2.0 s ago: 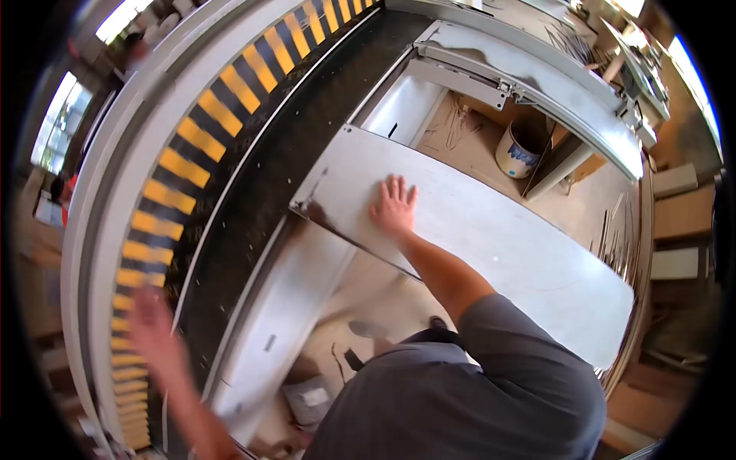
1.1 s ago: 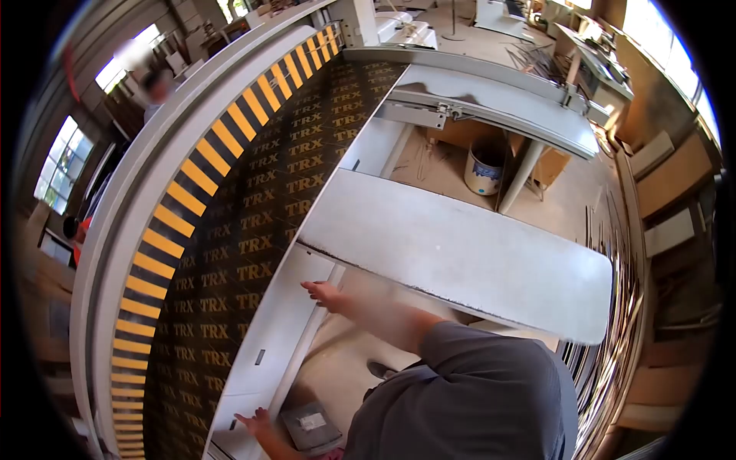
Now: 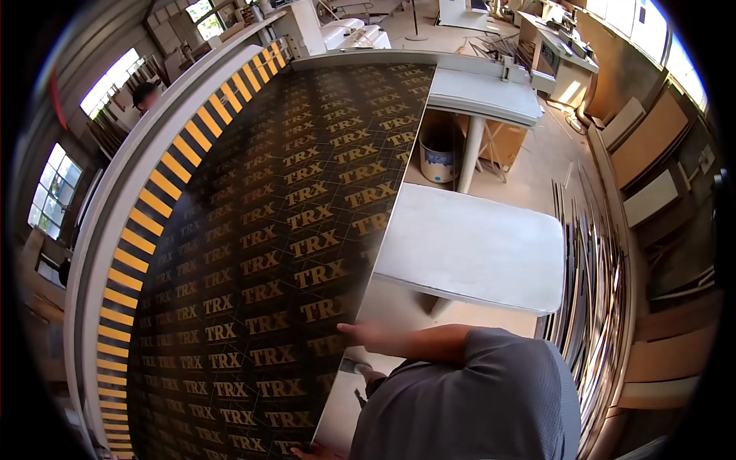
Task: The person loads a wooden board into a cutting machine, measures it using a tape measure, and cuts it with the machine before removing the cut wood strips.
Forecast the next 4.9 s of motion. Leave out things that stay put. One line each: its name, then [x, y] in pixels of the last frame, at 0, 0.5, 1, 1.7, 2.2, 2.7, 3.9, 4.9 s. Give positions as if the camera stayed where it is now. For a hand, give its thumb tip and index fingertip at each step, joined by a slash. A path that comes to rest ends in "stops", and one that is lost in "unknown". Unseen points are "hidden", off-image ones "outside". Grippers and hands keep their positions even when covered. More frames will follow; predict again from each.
black TRX-printed plywood board: [274, 247] [267, 231] [266, 236] [244, 275] [212, 335] [219, 389] [242, 393] [244, 385]
left hand: [295, 435]/[301, 431] [284, 419]/[290, 416] [281, 416]/[288, 412] [278, 449]/[287, 442] [281, 448]/[285, 440] [273, 457]/[297, 458] [280, 452]/[298, 456] [279, 454]/[296, 458]
right hand: [339, 330]/[348, 335] [336, 322]/[342, 329] [335, 327]/[343, 336] [338, 331]/[341, 337] [339, 313]/[340, 318] [334, 314]/[334, 315] [333, 316]/[338, 322] [337, 314]/[344, 319]

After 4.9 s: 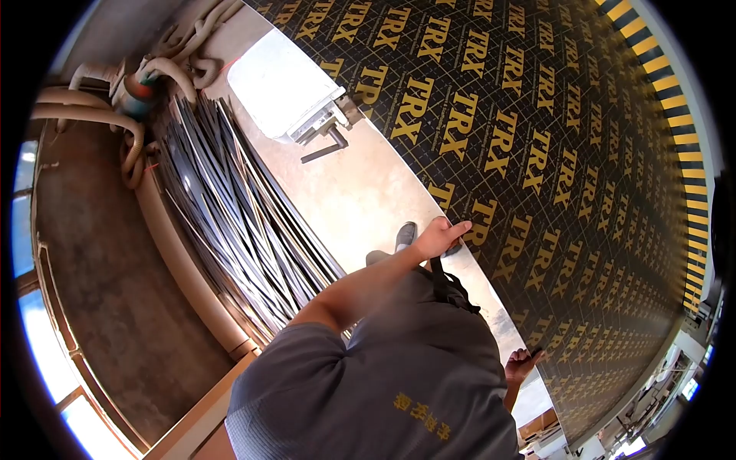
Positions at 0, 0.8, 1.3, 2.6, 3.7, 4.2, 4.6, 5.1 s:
black TRX-printed plywood board: [538, 172] [505, 149] stops
left hand: [469, 224]/[453, 244] [331, 150]/[318, 150] [340, 145]/[340, 167] [343, 146]/[335, 178] [336, 142]/[339, 162] [336, 143]/[341, 158] [338, 144]/[340, 157] [340, 166]/[342, 168]
right hand: [543, 351]/[535, 347] [497, 273]/[489, 281] [343, 110]/[342, 86] [344, 105]/[339, 72] [338, 110]/[339, 67] [339, 110]/[342, 70] [340, 111]/[343, 71] [386, 154]/[394, 117]

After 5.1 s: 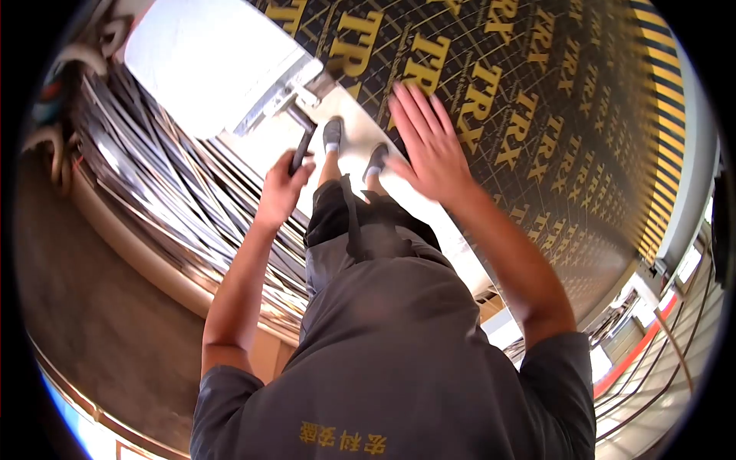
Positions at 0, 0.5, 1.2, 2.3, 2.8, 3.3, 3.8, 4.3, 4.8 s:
black TRX-printed plywood board: [523, 127] [523, 127] [613, 254] [576, 341] [580, 340] [588, 336] [596, 319] [594, 319] [587, 299]
metal stop clamp with black lever: [296, 109] [277, 128] stops
left hand: [313, 163]/[312, 159] [366, 192]/[370, 180] [459, 192]/[460, 194] [520, 349]/[512, 346] [543, 348]/[552, 342] [545, 351]/[553, 346] [549, 348]/[553, 342] [550, 348]/[553, 342] [545, 342]/[551, 337]
right hand: [387, 159]/[397, 103] [480, 307]/[475, 304] [518, 300]/[512, 291] [390, 353]/[384, 350] [482, 392]/[482, 389] [538, 365]/[542, 364] [547, 357]/[553, 355] [547, 356]/[554, 354] [553, 356]/[556, 355]

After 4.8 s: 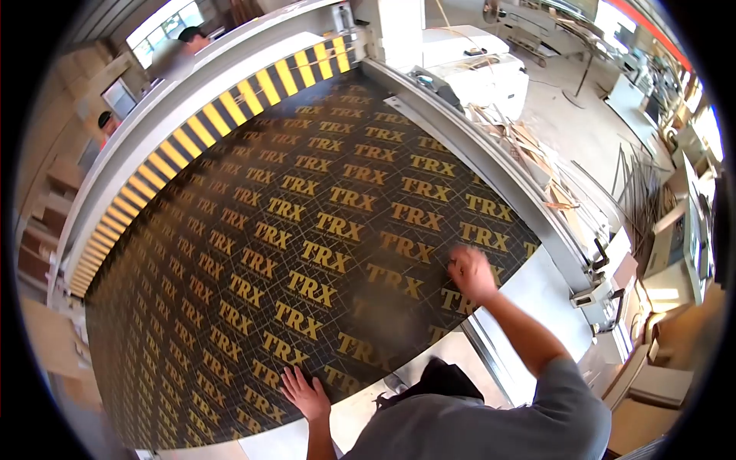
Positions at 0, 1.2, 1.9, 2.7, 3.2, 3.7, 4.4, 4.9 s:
black TRX-printed plywood board: [293, 247] [189, 288] stops
blue and silver tape measure: hidden [418, 82] [439, 83] [305, 428] outside hidden outside hidden
left hand: [314, 377]/[295, 366] [337, 362]/[322, 346] unknown
right hand: [453, 267]/[453, 254] [416, 88]/[419, 85] [436, 77]/[441, 74] [336, 429]/[326, 430] outside outside outside outside

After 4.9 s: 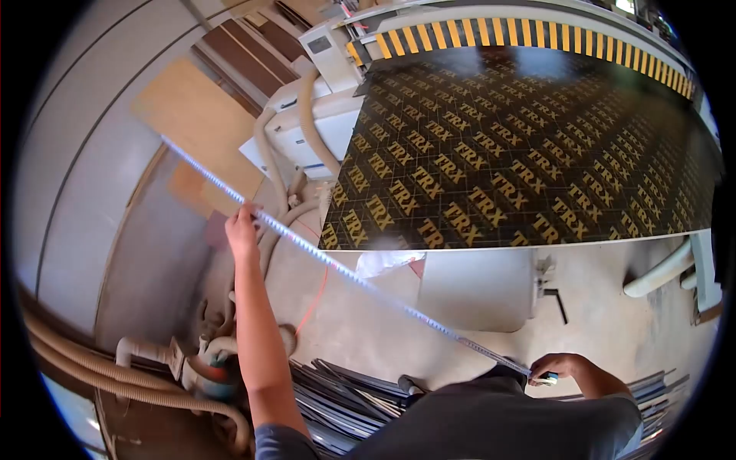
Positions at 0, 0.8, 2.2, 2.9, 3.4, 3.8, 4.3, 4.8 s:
blue and silver tape measure: [547, 376] [352, 312] [315, 198] [319, 202] [319, 205] [305, 262] stops
left hand: [250, 198]/[262, 208] [335, 221]/[339, 207] [303, 225]/[307, 224] [304, 225]/[307, 226] [303, 228]/[307, 227] [304, 231]/[309, 231] [302, 234]/[307, 234] [302, 227]/[306, 231]
right hand: [529, 380]/[528, 383] [355, 294]/[353, 298] [319, 187]/[320, 190] [323, 190]/[325, 194] [324, 194]/[325, 198] [316, 251]/[318, 256] [319, 253]/[321, 258] [320, 248]/[322, 249]

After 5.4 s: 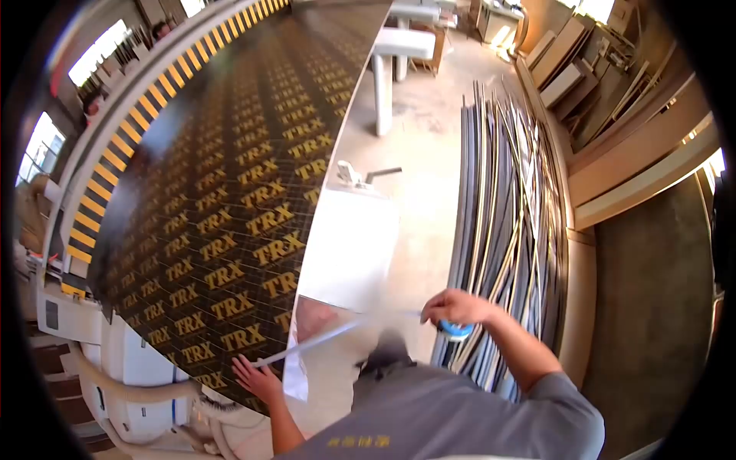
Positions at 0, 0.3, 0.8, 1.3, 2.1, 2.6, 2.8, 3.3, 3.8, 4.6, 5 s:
black TRX-printed plywood board: [224, 184] [255, 118] [301, 55] [332, 10] [309, 3] [332, 3] [328, 13] [356, 18] hidden hidden hidden
blue and silver tape measure: [455, 328] [495, 201] [476, 116] [379, 35] [351, 34] [354, 36] [356, 37] [428, 41] [535, 109] [586, 143] [568, 71]
left hand: [260, 360]/[240, 356] [251, 352]/[234, 354] [325, 127]/[308, 133] [322, 101]/[314, 111] [319, 84]/[309, 90] [327, 85]/[318, 90] [359, 65]/[344, 62] [360, 66]/[348, 61] [394, 41]/[386, 38] [542, 71]/[538, 66] [549, 65]/[546, 65]
right hand: [432, 319]/[420, 318] [465, 195]/[463, 203] [463, 106]/[461, 115] [380, 37]/[376, 34] [352, 37]/[345, 32] [353, 39]/[349, 34] [355, 40]/[351, 35] [425, 43]/[423, 39] [534, 104]/[532, 110] [586, 140]/[583, 142] [568, 72]/[566, 71]

